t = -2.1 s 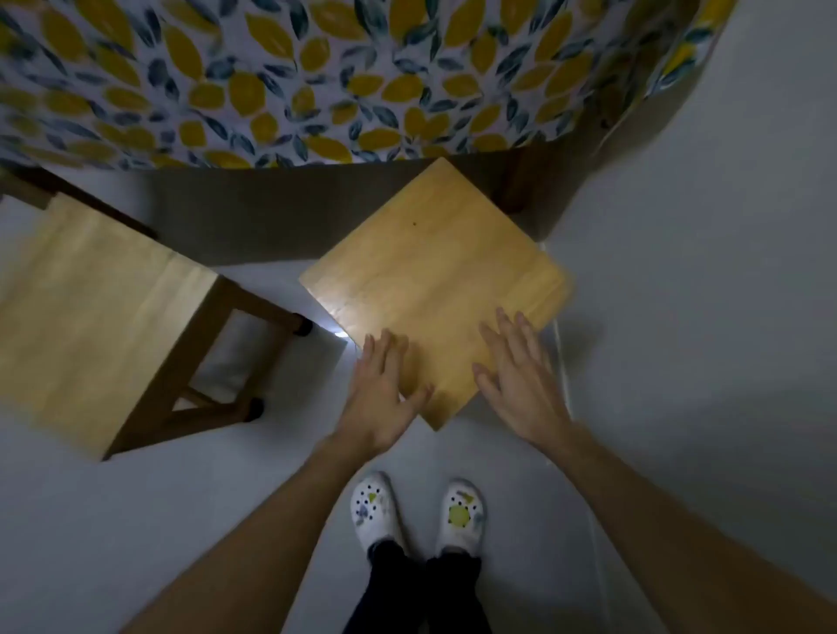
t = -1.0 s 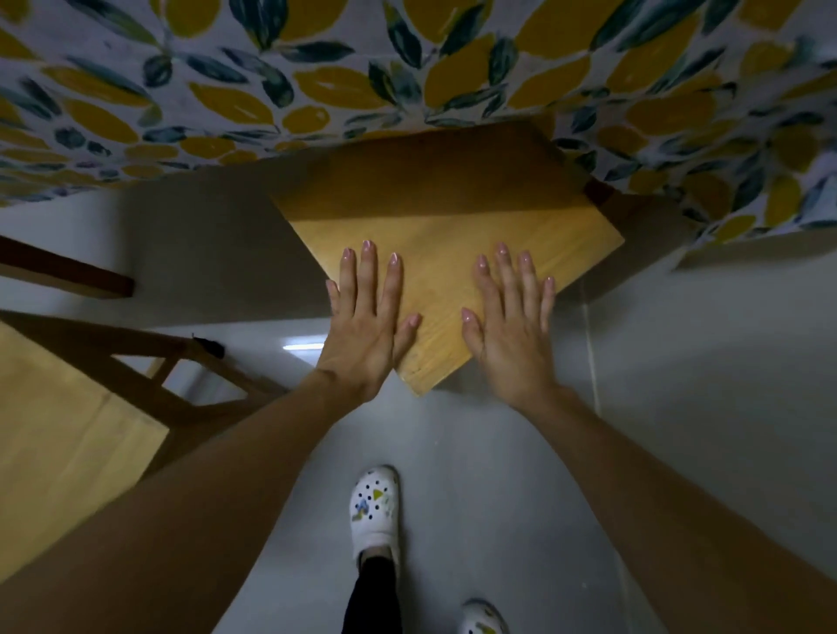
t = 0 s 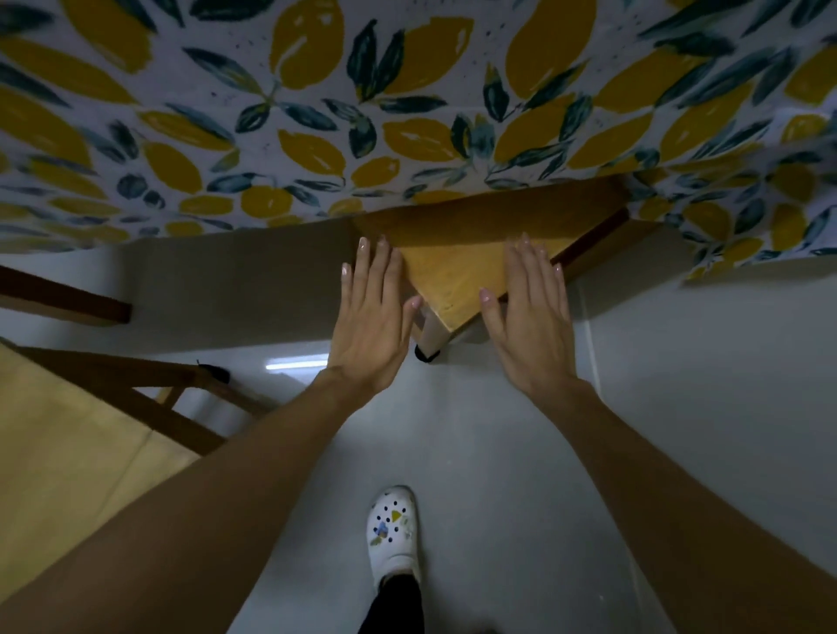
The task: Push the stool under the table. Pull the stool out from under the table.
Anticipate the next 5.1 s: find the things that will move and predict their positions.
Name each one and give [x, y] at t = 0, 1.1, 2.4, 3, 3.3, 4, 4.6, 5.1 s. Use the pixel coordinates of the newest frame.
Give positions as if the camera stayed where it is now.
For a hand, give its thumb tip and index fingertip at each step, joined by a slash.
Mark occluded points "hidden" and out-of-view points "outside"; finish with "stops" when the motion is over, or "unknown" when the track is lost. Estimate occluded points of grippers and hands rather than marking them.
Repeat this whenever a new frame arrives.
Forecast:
square wooden stool: [72, 451] [103, 462] [38, 292] outside outside outside hidden hidden
left hand: [414, 293]/[394, 248] outside [24, 385]/[6, 338] [11, 334]/outside outside unknown
right hand: [487, 288]/[510, 244] outside/[83, 593] [80, 367]/[111, 317] [76, 319]/[108, 273] outside unknown

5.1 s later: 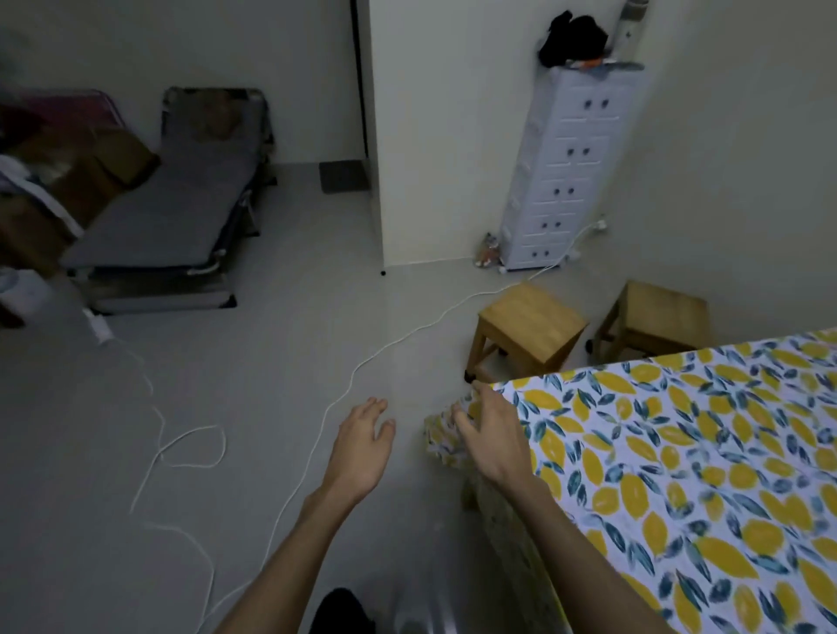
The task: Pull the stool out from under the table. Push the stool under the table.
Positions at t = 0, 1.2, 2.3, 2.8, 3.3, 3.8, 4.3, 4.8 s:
square wooden stool: [664, 318] [664, 318] [664, 318] [664, 318] [664, 317] [673, 339] [718, 392] [726, 402]
left hand: [390, 417]/[385, 397] [509, 172]/[515, 172] [657, 173]/[670, 179] [688, 223]/[696, 233] [653, 289]/[665, 301] [660, 308]/[675, 320] [700, 353]/[719, 366] [709, 361]/[730, 374]
right hand: [457, 404]/[475, 383] [547, 181]/[564, 191] [671, 186]/[678, 204] [671, 243]/[672, 258] [648, 298]/[650, 311] [660, 319]/[663, 332] [701, 371]/[707, 388] [706, 376]/[708, 393]

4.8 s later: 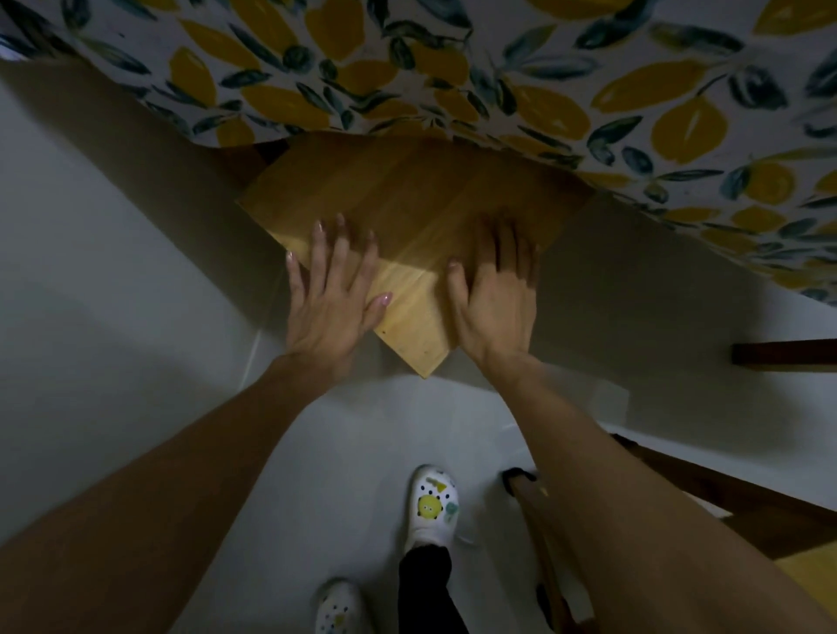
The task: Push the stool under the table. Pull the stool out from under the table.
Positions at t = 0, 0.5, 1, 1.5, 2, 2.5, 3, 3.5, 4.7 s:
square wooden stool: [416, 209] [401, 235] [401, 235] [401, 235] [401, 235] [401, 235] [401, 235] [401, 235] [421, 227]
square wooden stool: [798, 569] [798, 569] [798, 569] [704, 596] [762, 529] [818, 347] outside outside [698, 317]
left hand: [387, 289]/[368, 235] [400, 475]/[379, 410] outside outside outside outside/[816, 395] outside/[804, 338] [772, 382]/[776, 333] [342, 244]/[350, 192]
right hand: [456, 258]/[482, 228] [551, 423]/[589, 363] outside outside outside outside outside outside [362, 322]/[403, 255]

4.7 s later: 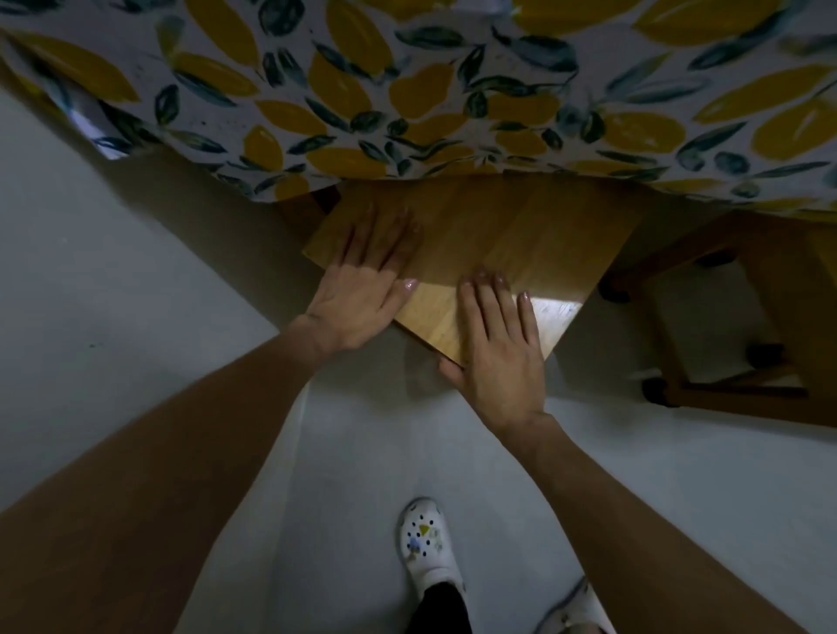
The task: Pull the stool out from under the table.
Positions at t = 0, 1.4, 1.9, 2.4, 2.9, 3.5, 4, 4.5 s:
square wooden stool: [477, 248] [477, 262] [471, 256] [466, 267] stops
square wooden stool: [785, 307] [785, 307] [785, 307] [785, 307] outside outside outside outside
left hand: [412, 279]/[412, 227] [437, 340]/[414, 278] [436, 316]/[414, 262] [821, 382]/[804, 301] outside outside outside outside
right hand: [439, 352]/[472, 281] [482, 347]/[518, 286] [498, 330]/[531, 275] outside outside outside outside outside

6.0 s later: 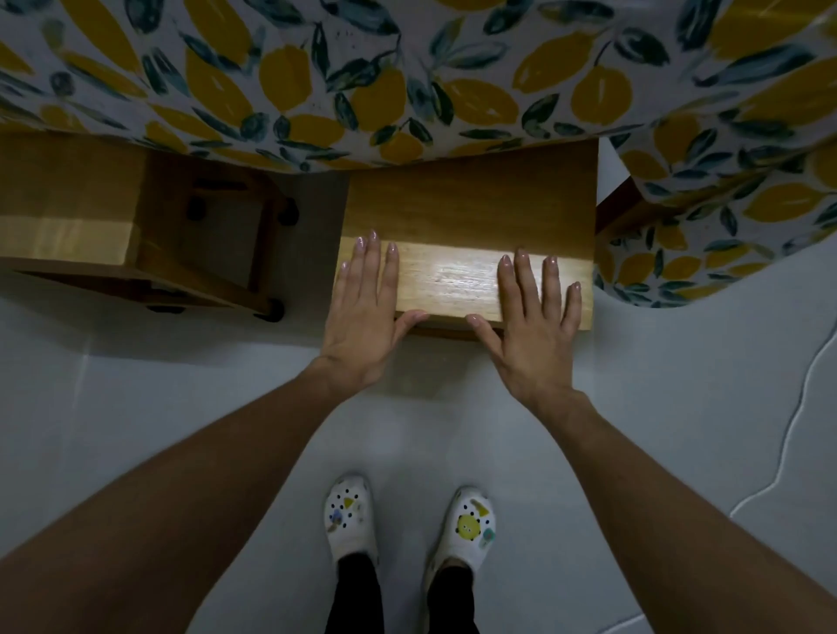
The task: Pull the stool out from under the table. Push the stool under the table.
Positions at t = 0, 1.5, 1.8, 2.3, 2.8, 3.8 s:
square wooden stool: [471, 233] [522, 224] [522, 224] [522, 224] hidden hidden
left hand: [425, 307]/[388, 245] [396, 112]/[338, 23] unknown
right hand: [473, 312]/[509, 261] [713, 78]/outside unknown

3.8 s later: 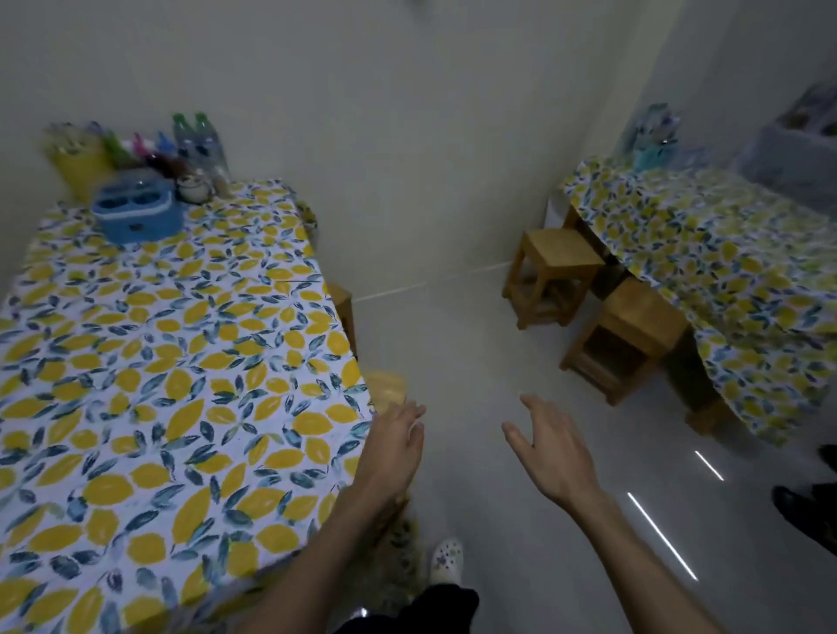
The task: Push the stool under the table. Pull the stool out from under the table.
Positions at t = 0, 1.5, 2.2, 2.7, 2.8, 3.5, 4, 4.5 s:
square wooden stool: [340, 307] [340, 307] [340, 307] [315, 295] [316, 296] [333, 296] [333, 285] [331, 282]
left hand: [418, 422]/[424, 406] [381, 221]/[365, 223] [362, 275]/[347, 281] [339, 308]/[322, 315] [338, 309]/[321, 313] [365, 294]/[351, 297] [360, 294]/[344, 300] [355, 291]/[340, 297]
right hand: [509, 422]/[526, 397] [394, 191]/[381, 187] [360, 245]/[342, 254] [345, 313]/[325, 301] [344, 313]/[325, 301] [360, 295]/[341, 289] [360, 277]/[340, 278] [354, 283]/[337, 279]

